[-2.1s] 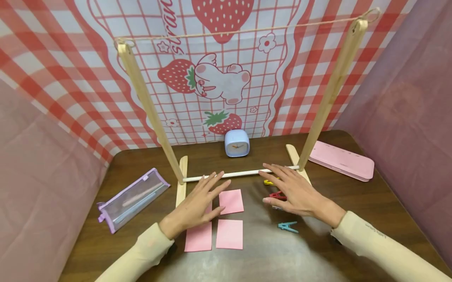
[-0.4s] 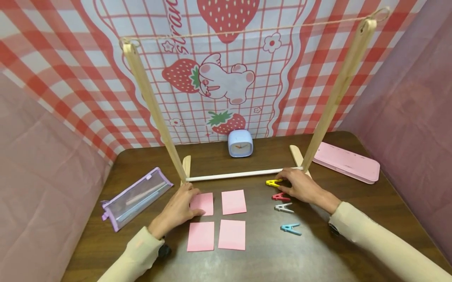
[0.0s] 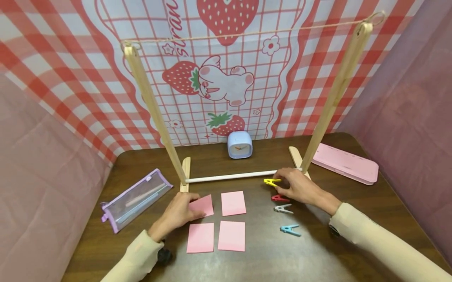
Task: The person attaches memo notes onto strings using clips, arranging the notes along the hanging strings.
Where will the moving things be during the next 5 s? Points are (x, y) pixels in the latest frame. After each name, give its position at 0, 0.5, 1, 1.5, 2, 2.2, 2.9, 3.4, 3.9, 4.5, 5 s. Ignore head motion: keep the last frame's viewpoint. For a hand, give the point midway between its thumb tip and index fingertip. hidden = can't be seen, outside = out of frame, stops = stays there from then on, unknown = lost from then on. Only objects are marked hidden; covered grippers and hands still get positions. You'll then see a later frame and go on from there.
pink memo note: (201, 206) (202, 204) (206, 186) (207, 167) (198, 143) (195, 133) (185, 104) (181, 87) (177, 82) (175, 84) (174, 85)
yellow clothespin: (271, 183) (268, 182) (255, 167) (237, 146) (219, 119) (213, 107) (192, 66) (183, 37) (170, 19) (164, 39) (160, 47)
left hand: (203, 209) (204, 205) (208, 189) (205, 173) (196, 151) (195, 143) (185, 111) (182, 101) (179, 97) stops
right hand: (273, 184) (268, 183) (254, 168) (237, 148) (218, 119) (215, 105) (195, 63) (186, 30) (173, 8) (159, 26) (156, 37)

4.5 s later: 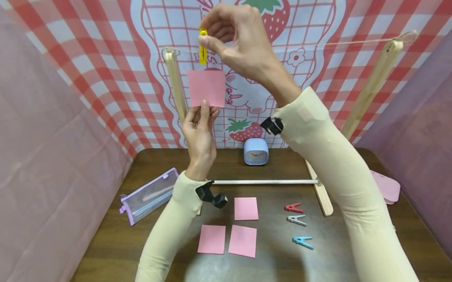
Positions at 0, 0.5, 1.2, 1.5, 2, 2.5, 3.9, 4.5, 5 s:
pink memo note: (206, 89) (205, 90) (203, 90) (203, 90) (204, 85) (202, 79) stops
yellow clothespin: (203, 48) (198, 55) (199, 59) (199, 59) (200, 53) (198, 49) stops
left hand: (206, 102) (206, 103) (204, 104) (204, 104) (204, 102) (203, 103) (221, 140) (235, 167) (239, 188)
right hand: (199, 36) (195, 46) (195, 53) (195, 52) (199, 40) (221, 35) (279, 121) (292, 149) (297, 174)

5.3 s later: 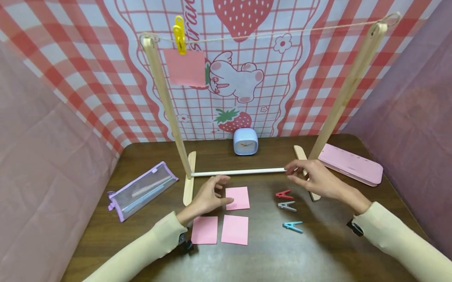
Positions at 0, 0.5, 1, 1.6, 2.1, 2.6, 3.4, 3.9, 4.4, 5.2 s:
pink memo note: (237, 198) (237, 198) (238, 198) (238, 197) (237, 198) (237, 198) (234, 188) (239, 185) (236, 170) (232, 147)
red clothespin: (284, 195) (284, 195) (283, 194) (283, 194) (283, 193) (282, 192) (278, 186) (274, 178) (267, 165) (255, 136)
left hand: (231, 189) (231, 194) (232, 195) (233, 197) (233, 197) (234, 198) (232, 195) (234, 190) (231, 178) (226, 157)
right hand: (286, 175) (285, 187) (286, 192) (285, 193) (286, 193) (285, 194) (283, 186) (277, 178) (273, 165) (258, 136)

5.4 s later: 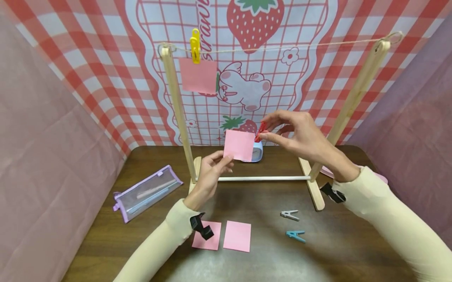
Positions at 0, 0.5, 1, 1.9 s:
pink memo note: (239, 146) (235, 126) (234, 109) (232, 87)
red clothespin: (261, 132) (255, 101) (252, 73) (243, 39)
left hand: (231, 156) (229, 137) (231, 120) (226, 99)
right hand: (261, 132) (258, 99) (254, 70) (240, 25)

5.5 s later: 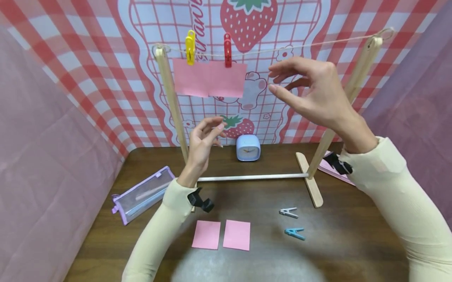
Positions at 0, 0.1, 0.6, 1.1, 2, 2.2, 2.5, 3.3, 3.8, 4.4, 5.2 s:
pink memo note: (237, 235) (237, 235) (237, 235) (237, 235) (237, 235) (238, 235) (237, 235) (239, 237) (242, 239) (242, 218) (245, 209)
light gray clothespin: (287, 211) (287, 211) (287, 211) (287, 211) (287, 211) (287, 211) (288, 211) (288, 212) (289, 210) (287, 206) (285, 200)
left hand: (223, 123) (224, 131) (227, 163) (231, 188) (237, 225) (237, 228) (238, 230) (237, 235) (240, 235) (238, 211) (238, 210)
right hand: (270, 83) (272, 92) (283, 133) (292, 162) (293, 201) (293, 208) (293, 209) (291, 213) (291, 211) (288, 205) (284, 199)

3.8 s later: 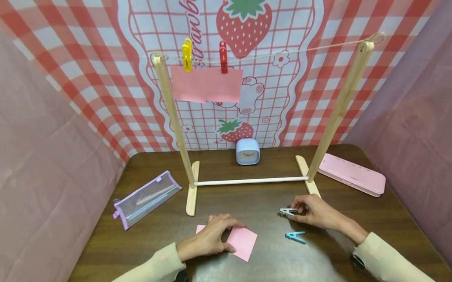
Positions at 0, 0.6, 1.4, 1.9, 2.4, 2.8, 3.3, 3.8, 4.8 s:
pink memo note: (242, 243) (241, 221) (244, 212) (246, 196) (246, 174) (245, 148) (251, 126) (255, 107) (262, 86)
light gray clothespin: (287, 212) (286, 208) (283, 202) (279, 184) (276, 164) (279, 138) (280, 103) (275, 70) (270, 45)
left hand: (240, 239) (238, 215) (238, 214) (239, 198) (240, 178) (239, 154) (246, 135) (250, 116) (259, 99)
right hand: (291, 214) (288, 208) (283, 202) (279, 183) (275, 164) (280, 140) (280, 99) (277, 64) (268, 31)

